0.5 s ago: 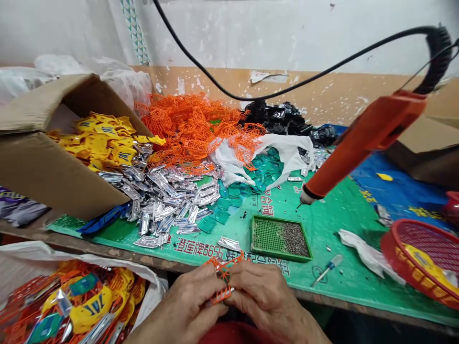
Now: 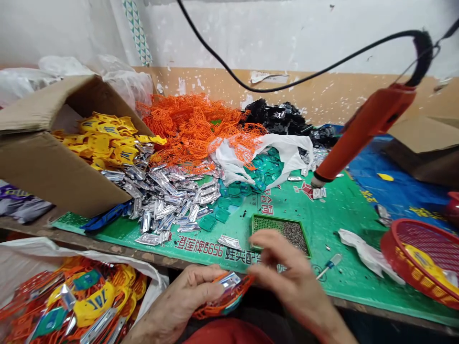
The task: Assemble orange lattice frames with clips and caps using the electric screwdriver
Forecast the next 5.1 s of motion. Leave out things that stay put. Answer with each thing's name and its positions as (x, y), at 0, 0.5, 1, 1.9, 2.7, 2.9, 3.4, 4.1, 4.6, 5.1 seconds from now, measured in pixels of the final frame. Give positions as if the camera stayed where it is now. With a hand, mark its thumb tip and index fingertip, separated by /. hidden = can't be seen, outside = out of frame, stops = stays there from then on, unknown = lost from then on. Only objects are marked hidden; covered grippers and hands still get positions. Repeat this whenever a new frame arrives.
orange lattice frame with silver clips and teal window: (224, 294) (231, 295) (233, 296) (237, 295) (237, 291) (237, 291) (240, 290) (243, 298) stops
orange electric screwdriver: (361, 136) (404, 128) (343, 130) (306, 178) (301, 180) (300, 180) (318, 174) (360, 210) (355, 213) (349, 216)
left hand: (231, 288)/(241, 294) (236, 292)/(246, 288) (238, 287)/(244, 287) (243, 284)/(251, 282) (244, 281)/(250, 283) (245, 284)/(249, 284) (248, 283)/(252, 285) (257, 292)/(264, 296) stops
right hand: (260, 259)/(259, 244) (376, 148)/(411, 126) (320, 136)/(336, 122) (276, 182)/(284, 167) (272, 185)/(280, 174) (270, 186)/(277, 183) (283, 181)/(294, 162) (303, 232)/(310, 193) (290, 239)/(298, 193) (284, 242)/(292, 196)

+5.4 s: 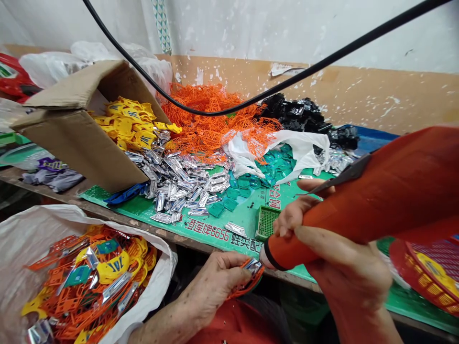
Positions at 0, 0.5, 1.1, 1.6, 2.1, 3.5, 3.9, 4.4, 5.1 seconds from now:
orange lattice frame with silver clips and teal window: (245, 277) (244, 282) (251, 274) (254, 241) (252, 255) (257, 265) stops
orange electric screwdriver: (362, 205) (359, 217) (364, 173) (323, 170) (321, 171) (354, 163) (364, 196) (359, 198) (358, 195)
left hand: (263, 274)/(268, 278) (259, 279)/(263, 278) (255, 279)/(247, 279) (243, 252)/(245, 249) (245, 265)/(249, 267) (245, 258)/(248, 277) (248, 257)/(254, 267) (254, 258)/(259, 263) (254, 256)/(256, 268)
right hand: (294, 224)/(302, 190) (288, 236)/(298, 197) (320, 176)/(334, 162) (292, 172)/(303, 162) (291, 172)/(301, 164) (312, 169)/(324, 154) (347, 199)/(355, 179) (318, 216)/(321, 171) (313, 214)/(319, 171)

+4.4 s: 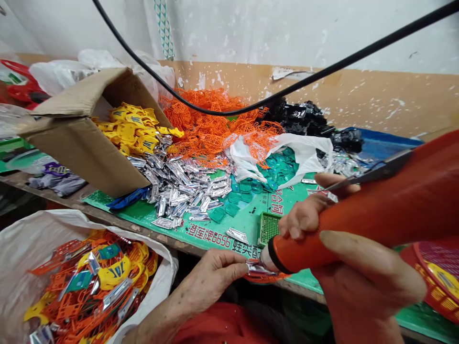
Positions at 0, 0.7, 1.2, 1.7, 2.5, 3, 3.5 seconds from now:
orange electric screwdriver: (369, 212) (368, 209) (372, 206) (373, 202) (372, 198) (371, 198) hidden
left hand: (257, 267)/(262, 273) (257, 265)/(260, 278) (258, 267)/(260, 277) (259, 268)/(262, 277) (260, 268)/(262, 277) (262, 279)/(262, 278) (263, 274)/(259, 278)
right hand: (325, 231)/(327, 181) (320, 228)/(325, 181) (306, 225)/(325, 187) (303, 227)/(317, 179) (298, 228)/(308, 181) (292, 226)/(303, 179) unknown

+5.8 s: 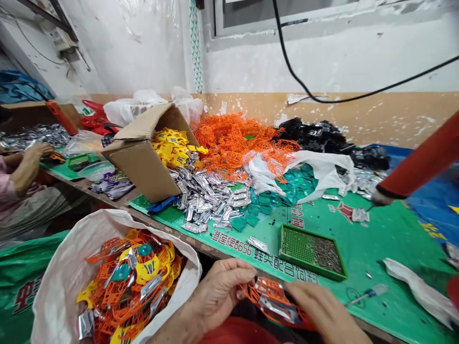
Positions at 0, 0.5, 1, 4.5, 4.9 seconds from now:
orange lattice frame with silver clips and teal window: (271, 300) (264, 284) (252, 298) hidden (223, 245)
yellow plastic cap with blue lettering: hidden hidden hidden (217, 167) (238, 228)
left hand: (258, 275)/(256, 276) (253, 277)/(262, 265) (251, 271)/(250, 260) unknown
right hand: (299, 322)/(299, 275) (271, 292)/(261, 279) unknown

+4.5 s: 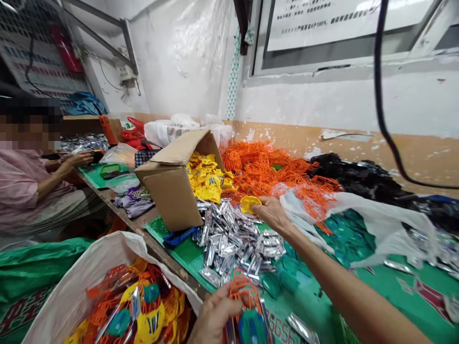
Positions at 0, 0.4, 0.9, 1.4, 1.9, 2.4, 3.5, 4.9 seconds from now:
yellow plastic cap with blue lettering: (250, 204) (291, 315) outside outside outside outside outside outside
right hand: (249, 208)/(251, 211) (293, 333)/(272, 303) outside/(287, 317) outside/(358, 337) outside outside outside/(303, 321) outside

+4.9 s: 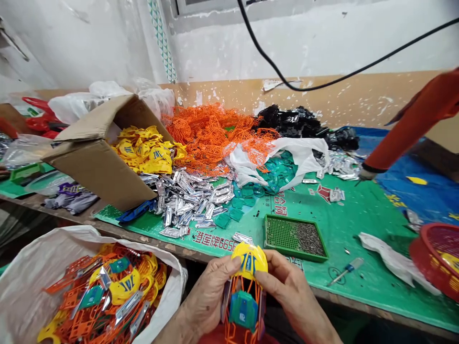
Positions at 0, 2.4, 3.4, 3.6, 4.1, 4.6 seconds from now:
orange lattice frame with silver clips and teal window: (243, 304) (245, 288) (253, 292) (254, 291) stops
orange electric screwdriver: (409, 124) (389, 125) (315, 166) (317, 165) (315, 169) (315, 169)
yellow plastic cap with blue lettering: (249, 261) (249, 255) (257, 261) stops
left hand: (245, 259)/(255, 263) (253, 256)/(257, 262) (264, 261)/(268, 270) stops
right hand: (255, 270)/(248, 260) (378, 131)/(391, 124) (290, 177)/(299, 163) (290, 178)/(300, 164) (289, 180)/(296, 174) (288, 181)/(296, 175)

